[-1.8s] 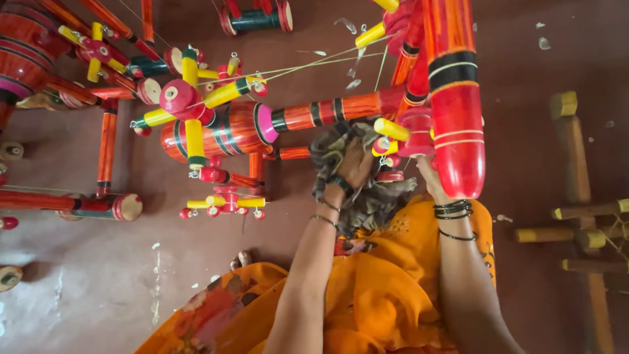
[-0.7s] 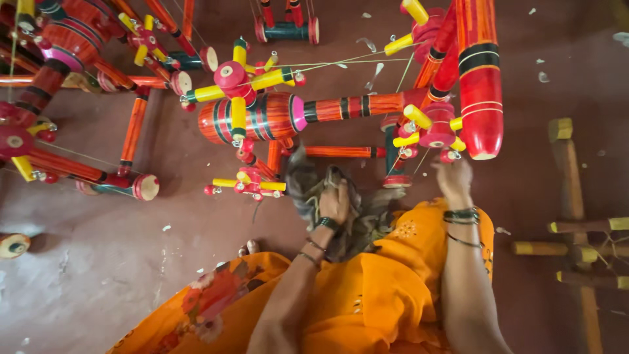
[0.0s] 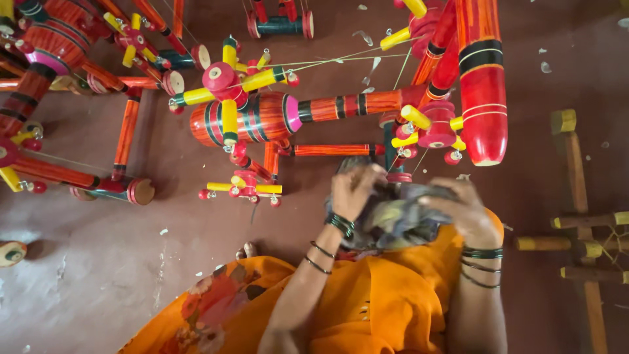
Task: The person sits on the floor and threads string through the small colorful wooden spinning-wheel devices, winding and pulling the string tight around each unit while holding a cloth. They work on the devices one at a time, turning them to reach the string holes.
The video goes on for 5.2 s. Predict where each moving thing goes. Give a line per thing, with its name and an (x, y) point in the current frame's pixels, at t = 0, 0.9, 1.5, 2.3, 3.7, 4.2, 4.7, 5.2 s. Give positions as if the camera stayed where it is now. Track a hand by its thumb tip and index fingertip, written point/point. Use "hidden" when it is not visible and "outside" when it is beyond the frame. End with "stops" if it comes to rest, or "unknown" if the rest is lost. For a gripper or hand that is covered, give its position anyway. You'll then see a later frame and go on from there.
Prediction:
grey checked cloth: (391, 214) (416, 208) (418, 217) (410, 217) (369, 218) stops
red wooden wheeled toy with yellow spinners: (281, 115) (281, 115) (281, 115) (269, 109) (246, 111) stops
left hand: (378, 170)/(382, 174) (395, 193)/(392, 195) (383, 194)/(386, 176) (393, 152)/(378, 153) (371, 153)/(372, 136) stops
right hand: (424, 203)/(423, 188) (420, 147)/(422, 139) (438, 186)/(417, 175) (431, 188)/(416, 179) (366, 170)/(393, 145) (369, 171)/(395, 142) (370, 175)/(386, 147) (372, 169)/(382, 145)

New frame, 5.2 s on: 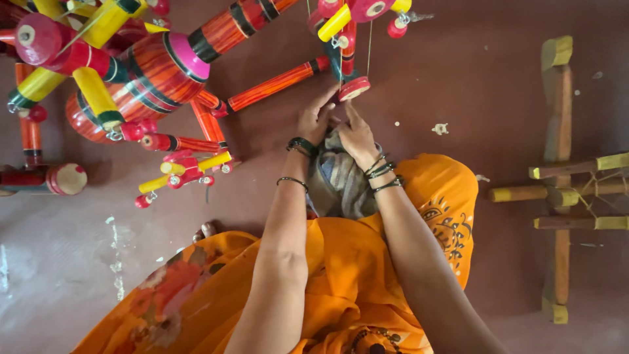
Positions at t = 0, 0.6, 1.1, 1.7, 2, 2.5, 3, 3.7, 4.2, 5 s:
grey checked cloth: (341, 177) (341, 171) (340, 180) (339, 180) (340, 181) (347, 171) (347, 168) (348, 169) (350, 171) (353, 165)
left hand: (333, 105)/(338, 83) (338, 107)/(331, 74) (337, 104)/(340, 74) (337, 108)/(338, 77) (335, 108)/(337, 77) (339, 110)/(338, 78) (346, 104)/(341, 77) stops
right hand: (340, 123)/(351, 93) (360, 114)/(353, 103) (340, 126)/(349, 95) (341, 126)/(365, 92) (337, 128)/(357, 92) (354, 106)/(362, 100) (357, 102)/(365, 103) stops

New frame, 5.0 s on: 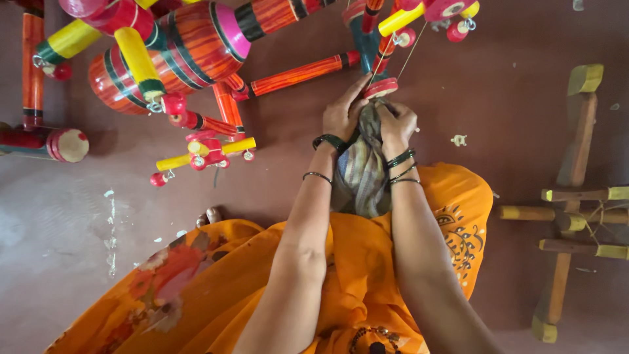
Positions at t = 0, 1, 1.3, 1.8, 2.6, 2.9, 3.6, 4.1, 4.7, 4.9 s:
grey checked cloth: (363, 165) (352, 172) (322, 190) (323, 185) (318, 188) (318, 188) (318, 187) (319, 187) (319, 183) (319, 182)
red wooden wheeled toy with yellow spinners: (201, 41) (227, 27) (227, 27) (239, 23) (240, 26) (243, 25) (247, 25) (249, 22) stops
left hand: (366, 100)/(366, 74) (348, 120)/(349, 106) (284, 150)/(282, 144) (259, 148)/(233, 136) (262, 146)/(236, 140) (256, 146)/(234, 138) (260, 144)/(237, 137) (261, 141)/(237, 135) (251, 143)/(239, 135) (250, 144)/(240, 135)
right hand: (378, 103)/(380, 104) (357, 114)/(353, 112) (304, 133)/(300, 132) (277, 151)/(283, 142) (275, 155)/(280, 145) (277, 154)/(281, 144) (280, 146)/(285, 139) (287, 140)/(290, 133) (289, 136)/(294, 132) (290, 131)/(296, 134)

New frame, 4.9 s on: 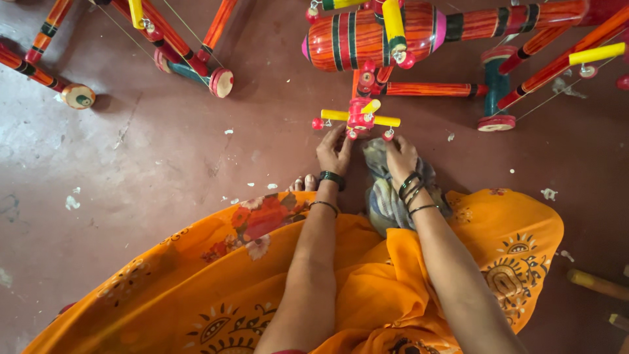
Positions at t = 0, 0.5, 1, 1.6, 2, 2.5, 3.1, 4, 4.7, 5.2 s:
grey checked cloth: (393, 191) (404, 185) (405, 184) (408, 187) (410, 184) (410, 182) (411, 183) (410, 181) (418, 187) (406, 190)
red wooden wheeled toy with yellow spinners: (415, 32) (417, 35) (425, 32) (423, 32) (426, 30) (429, 29) (431, 28) (423, 32) (406, 40) (435, 38)
left hand: (351, 135)/(344, 125) (348, 131)/(348, 122) (351, 131)/(351, 119) (351, 132)/(350, 122) (351, 132)/(351, 123) (352, 132)/(352, 122) (352, 132)/(352, 123) (350, 131)/(350, 121) (349, 133)/(347, 125) (349, 102)/(348, 93)
right hand: (386, 137)/(388, 142) (354, 151)/(370, 135) (356, 159)/(359, 146) (358, 168)/(351, 150) (366, 151)/(366, 138) (374, 150)/(374, 141) (367, 155)/(370, 142) (374, 151)/(373, 140) (461, 142)/(464, 128) (417, 154)/(432, 143)

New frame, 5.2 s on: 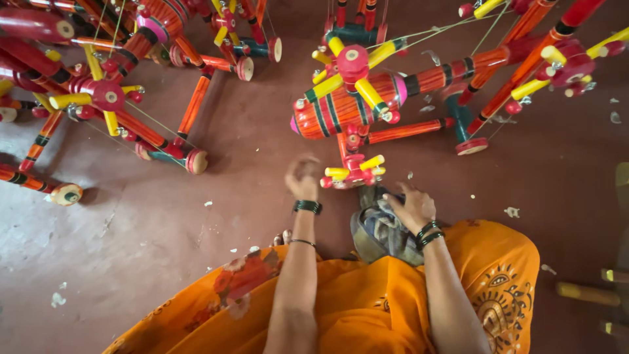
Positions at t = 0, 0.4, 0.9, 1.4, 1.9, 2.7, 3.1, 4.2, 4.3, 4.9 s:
grey checked cloth: (383, 230) (376, 230) (374, 235) (389, 236) (392, 227) (410, 230) (401, 225) (367, 223) (369, 225) (406, 235)
red wooden wheeled toy with yellow spinners: (375, 96) (370, 103) (388, 90) (442, 112) (445, 131) (472, 146) (472, 140) stops
left hand: (315, 159)/(312, 151) (328, 137)/(311, 87) (363, 130)/(335, 85) (433, 153)/(409, 115) (386, 138)/(408, 104) (430, 160)/(438, 123) (417, 193)/(408, 180) (370, 196)/(355, 172) (375, 194)/(365, 168) (414, 219)/(403, 192)
right hand: (385, 195)/(397, 182) (376, 196)/(383, 184) (367, 211)/(376, 209) (397, 191)/(406, 180) (415, 185)/(425, 164) (452, 201)/(461, 177) (441, 201)/(446, 190) (381, 191)/(378, 165) (385, 192)/(381, 167) (447, 193)/(453, 181)

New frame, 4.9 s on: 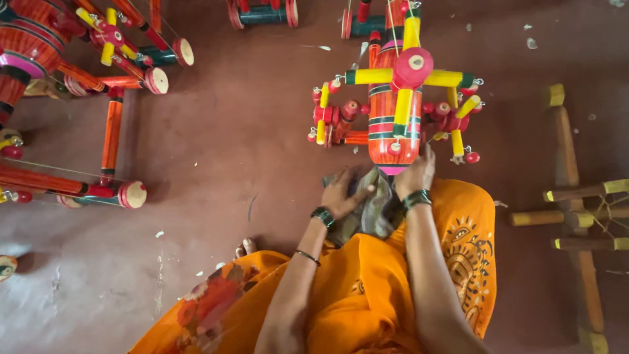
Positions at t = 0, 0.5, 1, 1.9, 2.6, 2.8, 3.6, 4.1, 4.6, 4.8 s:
grey checked cloth: (369, 208) (361, 203) (392, 184) (374, 200) (374, 202) (372, 201) (373, 206) (369, 211) stops
left hand: (371, 191)/(356, 167) (366, 196)/(365, 178) (369, 164)/(362, 135) (379, 152)/(384, 136) (381, 144)/(383, 141) (371, 148)/(364, 146) (384, 144)/(381, 148) (379, 149)/(371, 156) (380, 140)/(378, 146) (387, 155)/(385, 156)
right hand: (397, 157)/(399, 144) (370, 169)/(378, 157) (406, 160)/(415, 138) (376, 168)/(371, 156) (369, 170)/(369, 152) (369, 169)/(366, 152) (370, 172)/(369, 152) (353, 193)/(347, 184) (356, 189)/(349, 179) (354, 190)/(353, 173)

